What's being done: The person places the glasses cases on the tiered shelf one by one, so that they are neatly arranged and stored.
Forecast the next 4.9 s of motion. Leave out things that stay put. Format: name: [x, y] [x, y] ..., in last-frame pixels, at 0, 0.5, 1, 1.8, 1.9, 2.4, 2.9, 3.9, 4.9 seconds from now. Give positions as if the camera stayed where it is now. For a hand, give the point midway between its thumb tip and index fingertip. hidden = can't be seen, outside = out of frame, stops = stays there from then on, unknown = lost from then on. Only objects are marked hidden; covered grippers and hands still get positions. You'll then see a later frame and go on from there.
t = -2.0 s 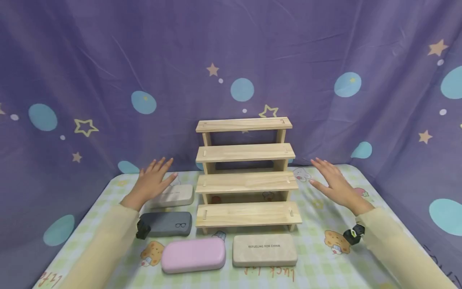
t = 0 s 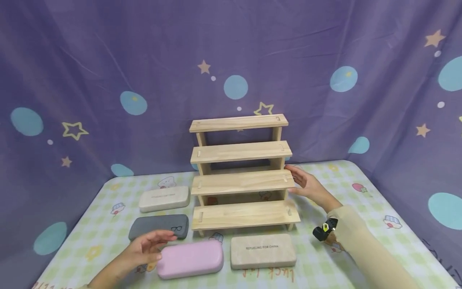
pink glasses case: [190, 258] [190, 258] [190, 258] [189, 259] [189, 258] [190, 257] [200, 232] [220, 151] [226, 116]
left hand: [163, 242] [163, 249] [164, 253] [168, 258] [168, 258] [168, 257] [176, 231] [196, 152] [204, 115]

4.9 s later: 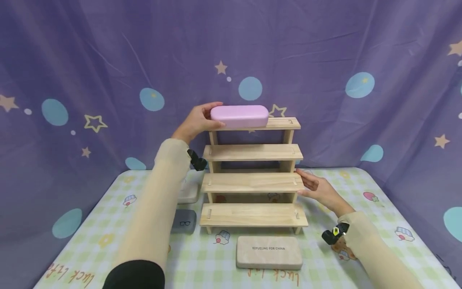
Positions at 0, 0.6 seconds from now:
left hand: [218, 114] [227, 110]

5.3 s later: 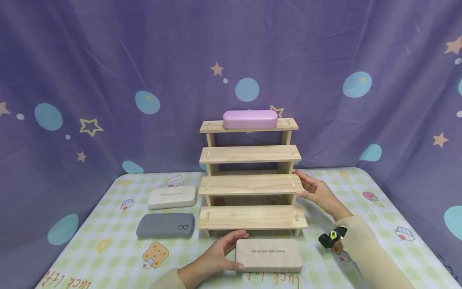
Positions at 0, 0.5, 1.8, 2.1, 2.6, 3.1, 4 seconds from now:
beige glasses case: [269, 255] [269, 255] [268, 255] [263, 241] [247, 201] [243, 165] [246, 142]
left hand: [240, 247] [243, 253] [241, 250] [235, 238] [220, 201] [218, 166] [223, 141]

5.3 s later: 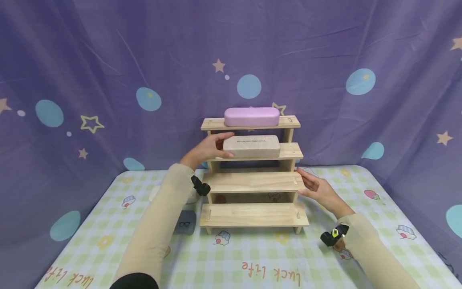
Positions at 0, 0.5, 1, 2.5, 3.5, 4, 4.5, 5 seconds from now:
dark gray glasses case: [177, 222] [177, 222] [177, 222] [166, 222] [166, 221] [166, 219] [169, 211] [194, 198]
left hand: [229, 144] [214, 145] [184, 167] [148, 218] [151, 221] [151, 218] [150, 209] [175, 196]

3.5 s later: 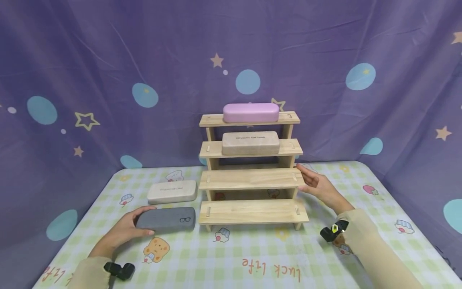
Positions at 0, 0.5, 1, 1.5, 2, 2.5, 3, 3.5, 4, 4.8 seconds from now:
dark gray glasses case: [165, 219] [165, 217] [168, 209] [193, 196] [221, 188] [237, 183] [249, 178] [252, 177] stops
left hand: [150, 219] [149, 216] [149, 207] [174, 194] [201, 186] [218, 180] [230, 177] [235, 175] [236, 175] [210, 182]

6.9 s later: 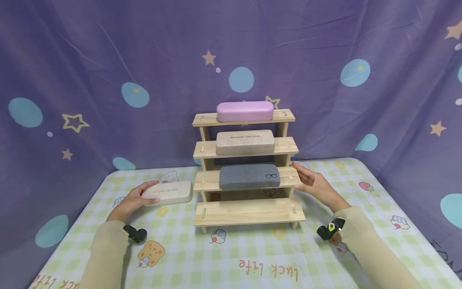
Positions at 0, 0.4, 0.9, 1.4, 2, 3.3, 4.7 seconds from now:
off-white glasses case: [167, 193] [167, 193] [166, 193] [163, 194] [162, 200] [215, 208] [250, 210]
left hand: [153, 190] [154, 193] [151, 194] [148, 193] [146, 198] [196, 204] [232, 209]

